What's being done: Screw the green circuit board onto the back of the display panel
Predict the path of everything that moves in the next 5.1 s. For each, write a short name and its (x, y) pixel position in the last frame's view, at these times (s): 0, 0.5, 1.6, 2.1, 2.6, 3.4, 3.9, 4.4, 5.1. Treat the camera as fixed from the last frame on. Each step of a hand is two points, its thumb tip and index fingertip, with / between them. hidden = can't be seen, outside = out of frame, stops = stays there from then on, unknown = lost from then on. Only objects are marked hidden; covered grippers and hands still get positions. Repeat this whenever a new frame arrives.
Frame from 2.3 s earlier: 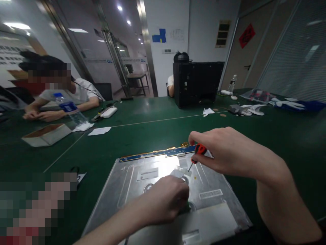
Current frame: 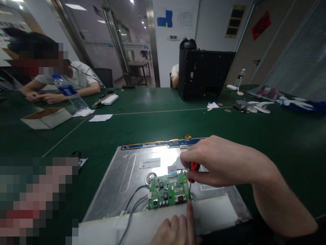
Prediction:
orange and black screwdriver: (193, 172) (192, 177) (192, 186) (193, 188) (193, 188) (193, 189) (194, 192) (195, 193) (194, 191)
left hand: (198, 229)/(193, 200) (197, 229)/(192, 200) (195, 228)/(190, 201) (195, 227)/(190, 202) (195, 229)/(191, 202) (195, 227)/(189, 204) (196, 228)/(187, 209) unknown
right hand: (192, 174)/(196, 175) (192, 178)/(194, 179) (198, 191)/(199, 192) (195, 188)/(195, 192) (195, 189)/(197, 193) (200, 191)/(199, 197) (204, 194)/(200, 200) (206, 198)/(198, 198) (206, 194)/(195, 194)

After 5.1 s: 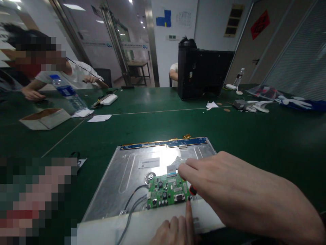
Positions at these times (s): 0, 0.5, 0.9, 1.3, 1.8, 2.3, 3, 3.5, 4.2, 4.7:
right hand: (205, 193)/(194, 193) (197, 186)/(188, 187) (198, 186)/(189, 188) (200, 187)/(190, 189) (200, 182)/(187, 181) (203, 186)/(195, 190) (200, 185)/(188, 184) (202, 192)/(188, 190) (201, 186)/(188, 184) (201, 186)/(191, 186)

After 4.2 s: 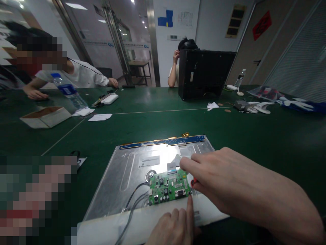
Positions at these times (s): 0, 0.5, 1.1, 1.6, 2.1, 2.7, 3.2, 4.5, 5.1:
right hand: (201, 182)/(189, 179) (202, 182)/(192, 182) (195, 180)/(190, 175) (196, 180)/(190, 176) (200, 178)/(191, 176) (196, 180)/(190, 176) (197, 180)/(188, 176) (198, 181)/(189, 177) (198, 188)/(191, 185)

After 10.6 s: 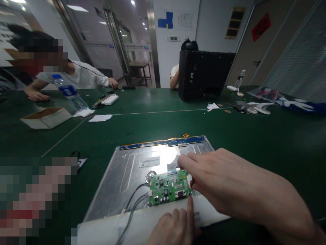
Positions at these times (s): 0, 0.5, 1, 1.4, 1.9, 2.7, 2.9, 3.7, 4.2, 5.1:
right hand: (199, 184)/(188, 179) (200, 186)/(189, 180) (194, 180)/(188, 175) (200, 184)/(188, 180) (201, 184)/(188, 181) (199, 180)/(188, 176) (198, 187)/(189, 180) (200, 180)/(183, 172) (202, 181)/(187, 178) (197, 180)/(187, 177)

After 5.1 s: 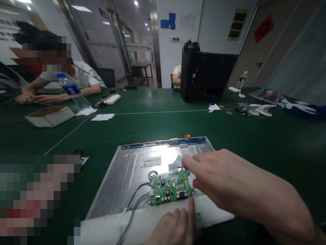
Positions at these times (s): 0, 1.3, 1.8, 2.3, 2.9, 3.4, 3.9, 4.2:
orange and black screwdriver: (195, 182) (197, 180) (194, 184) (192, 182) (202, 172) (200, 172) (201, 174) (204, 178)
right hand: (199, 180)/(189, 177) (190, 187)/(187, 174) (202, 185)/(191, 185) (190, 182)/(186, 180) (207, 156)/(206, 156) (211, 153)/(203, 161) (211, 165)/(201, 169) (215, 169)/(203, 174)

